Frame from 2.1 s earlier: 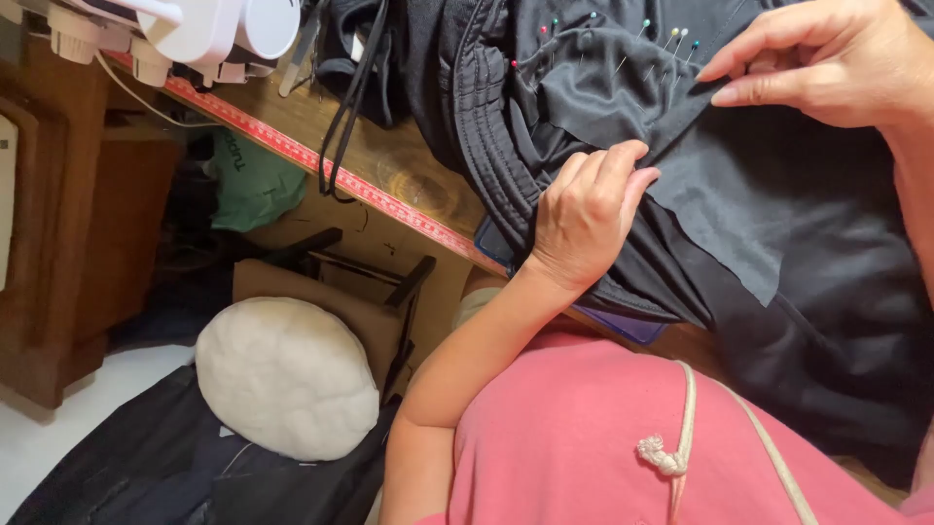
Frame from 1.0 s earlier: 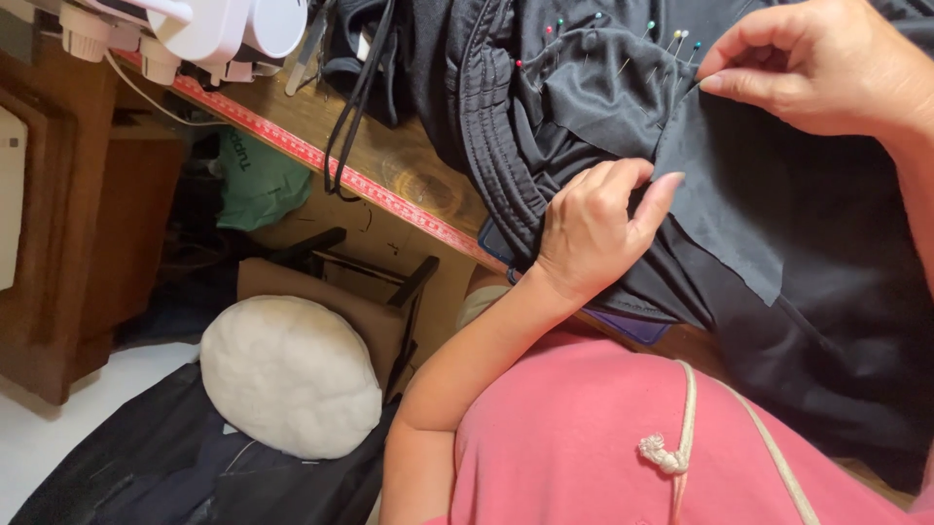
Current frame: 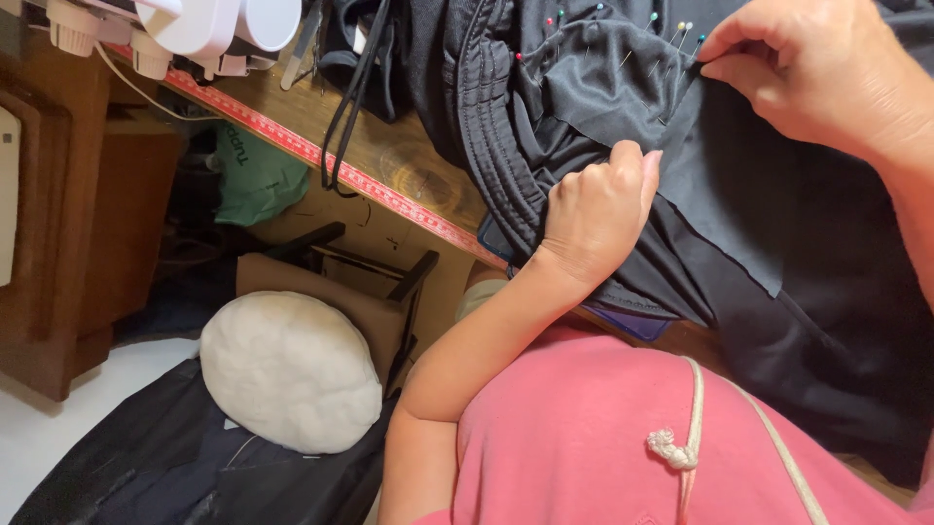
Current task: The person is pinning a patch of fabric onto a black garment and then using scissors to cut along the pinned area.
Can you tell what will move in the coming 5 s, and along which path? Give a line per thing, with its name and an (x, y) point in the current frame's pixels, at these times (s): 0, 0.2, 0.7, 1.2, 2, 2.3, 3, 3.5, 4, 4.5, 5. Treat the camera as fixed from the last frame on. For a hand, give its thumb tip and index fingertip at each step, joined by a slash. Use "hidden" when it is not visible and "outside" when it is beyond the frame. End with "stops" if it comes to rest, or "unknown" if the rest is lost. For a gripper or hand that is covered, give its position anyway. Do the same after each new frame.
black garment: (759, 182) (759, 182) (759, 182) (759, 182) (759, 182) (672, 210) (638, 186) (629, 176) stops
dark gray fabric patch: (679, 139) (677, 136) (680, 132) (682, 135) (681, 139) (675, 125) (704, 146) (702, 138) (703, 131) stops
left hand: (656, 159)/(624, 180) (651, 154)/(621, 181) (678, 175)/(659, 189) (623, 160)/(624, 163) (595, 153)/(618, 124) (588, 176)/(606, 123) (592, 164)/(605, 131) (620, 129)/(617, 121) (585, 126)/(627, 138) (589, 125)/(619, 140) (598, 122)/(616, 140)
right hand: (714, 65)/(711, 60) (711, 61)/(713, 59) (709, 61)/(714, 57) (707, 62)/(717, 63) (707, 61)/(712, 70) (703, 170)/(730, 145) (647, 206)/(650, 169) (656, 199)/(645, 159) (688, 190)/(713, 172) (672, 171)/(687, 177) (656, 176)/(697, 165)

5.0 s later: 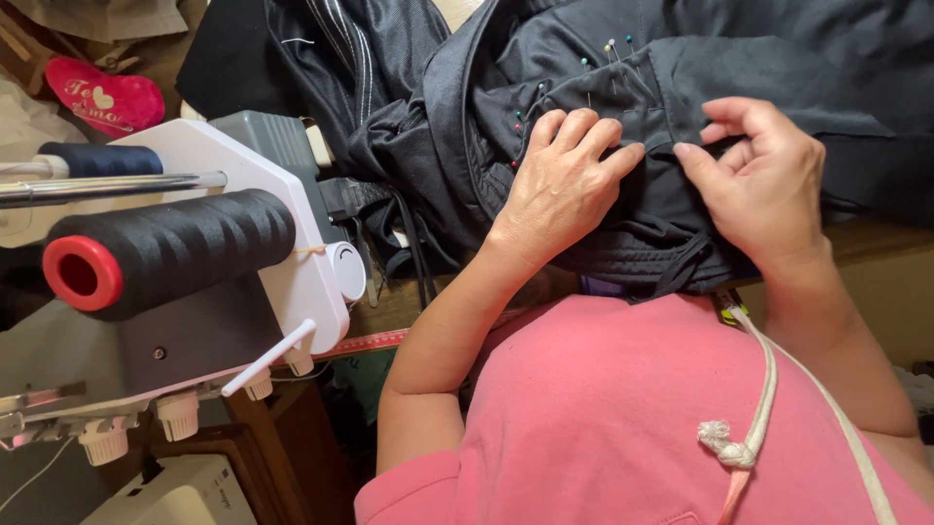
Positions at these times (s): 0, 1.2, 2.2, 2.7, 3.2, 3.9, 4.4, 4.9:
black garment: (664, 163) (632, 160) (651, 139) (667, 143) (676, 145) stops
dark gray fabric patch: (689, 90) (683, 87) (673, 91) (666, 99) stops
left hand: (606, 154)/(632, 154) (668, 49)/(639, 46) (638, 155)/(649, 123) (648, 158)/(650, 130) (643, 139)/(645, 165) (665, 137)/(652, 161) (667, 156)/(656, 143) (644, 112)/(649, 132)
right hand: (683, 145)/(709, 113) (657, 138)/(664, 139) (663, 149)/(655, 148) (654, 65)/(654, 40) (655, 46)/(658, 40) (660, 38)/(660, 32) stops

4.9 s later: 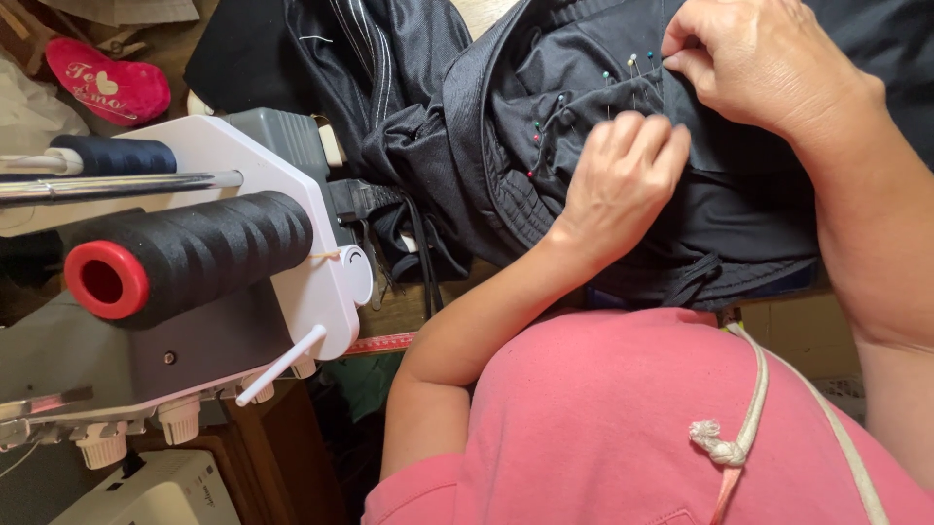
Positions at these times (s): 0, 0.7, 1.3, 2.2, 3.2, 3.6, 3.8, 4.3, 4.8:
dark gray fabric patch: (679, 117) (685, 120) (684, 120) (674, 126) (697, 112) (692, 114) (674, 101) (655, 95) (655, 95)
left hand: (664, 135)/(667, 155) (678, 143)/(667, 94) (678, 150)/(666, 94) (674, 159)/(674, 88) (676, 158)/(674, 84) (676, 160)/(674, 82) (676, 159)/(644, 111) (678, 161)/(608, 138) (676, 160)/(610, 134)
right hand: (675, 61)/(677, 51) (674, 68)/(680, 46) (716, 97)/(729, 52) (678, 136)/(669, 111) (813, 86)/(775, 93) (706, 89)/(723, 70) (721, 65)/(745, 31) (702, 128)/(703, 111) (683, 138)/(688, 127)

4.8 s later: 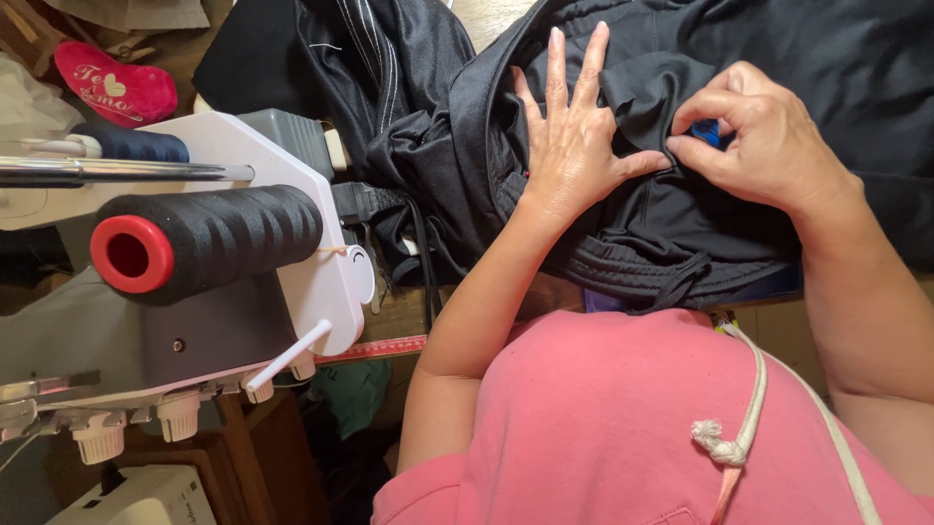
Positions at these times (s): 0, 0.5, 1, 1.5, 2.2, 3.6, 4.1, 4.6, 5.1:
dark gray fabric patch: (645, 105) (647, 104) (651, 102) (650, 105) (662, 104) (691, 126) (684, 120) stops
left hand: (666, 167)/(603, 142) (665, 165)/(603, 143) (667, 167)/(600, 148) (662, 167)/(602, 144) (663, 164)/(612, 144) (660, 183)/(662, 97) (610, 137)/(633, 93) (568, 144)/(588, 81) (556, 189)/(561, 198)
right hand: (673, 145)/(677, 134) (675, 146)/(678, 130) (693, 143)/(697, 140) (807, 165)/(780, 148) (854, 483)/(796, 442) (829, 132)/(838, 122) (679, 182)/(662, 171) (681, 185)/(662, 174) (669, 182)/(666, 171)

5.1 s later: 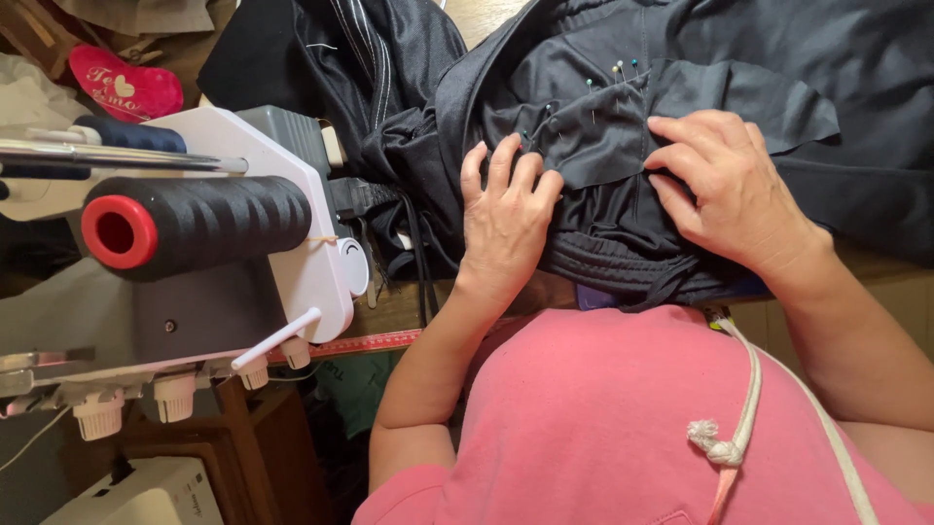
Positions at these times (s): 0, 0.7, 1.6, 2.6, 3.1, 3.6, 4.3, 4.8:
black garment: (642, 163) (662, 169) (726, 150) (767, 105) stops
left hand: (543, 182)/(548, 191) (642, 179)/(636, 148) (687, 157)/(632, 150) (666, 146)/(663, 174) (659, 146)/(644, 168) (656, 151)/(639, 177) (664, 150)/(650, 79) (657, 148)/(651, 76)
right hand: (656, 175)/(653, 164) (652, 135)/(655, 96) (664, 85)/(646, 68) (668, 72)/(668, 47) (647, 56)/(642, 40) (638, 61)/(643, 50) (643, 53)/(635, 37) (645, 55)/(640, 41)

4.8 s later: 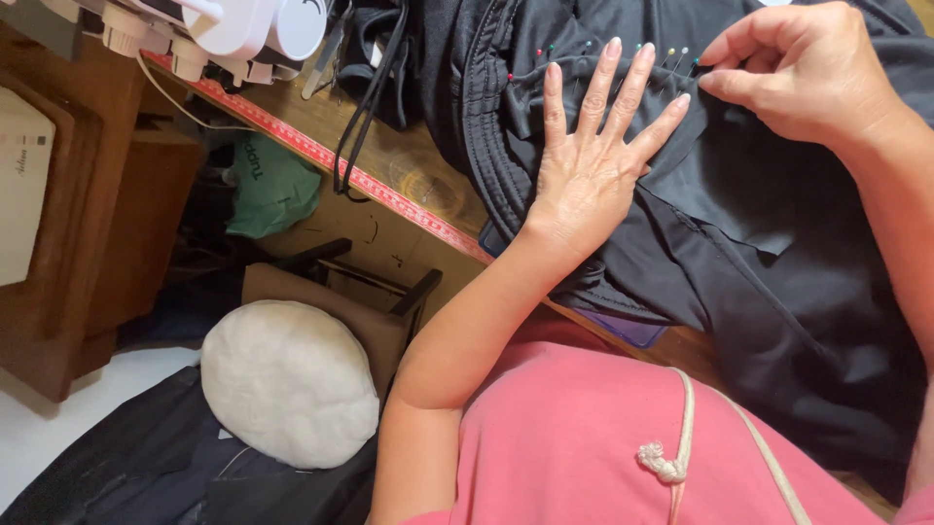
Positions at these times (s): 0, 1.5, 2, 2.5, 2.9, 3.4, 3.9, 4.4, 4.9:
dark gray fabric patch: (683, 143) (686, 144) (684, 136) (682, 142) (660, 124) (656, 122) (651, 124) (673, 152) (678, 155)
green-headed sewing pin: hidden hidden hidden hidden (672, 106) (662, 100) (652, 98) (673, 107) (679, 117)
left hand: (642, 168)/(690, 94) (651, 169)/(697, 92) (641, 166)/(687, 92) (643, 172)/(664, 61) (638, 149)/(656, 148) (628, 162)/(670, 138) (631, 154)/(668, 133) (624, 158)/(669, 133) (621, 166)/(670, 135)

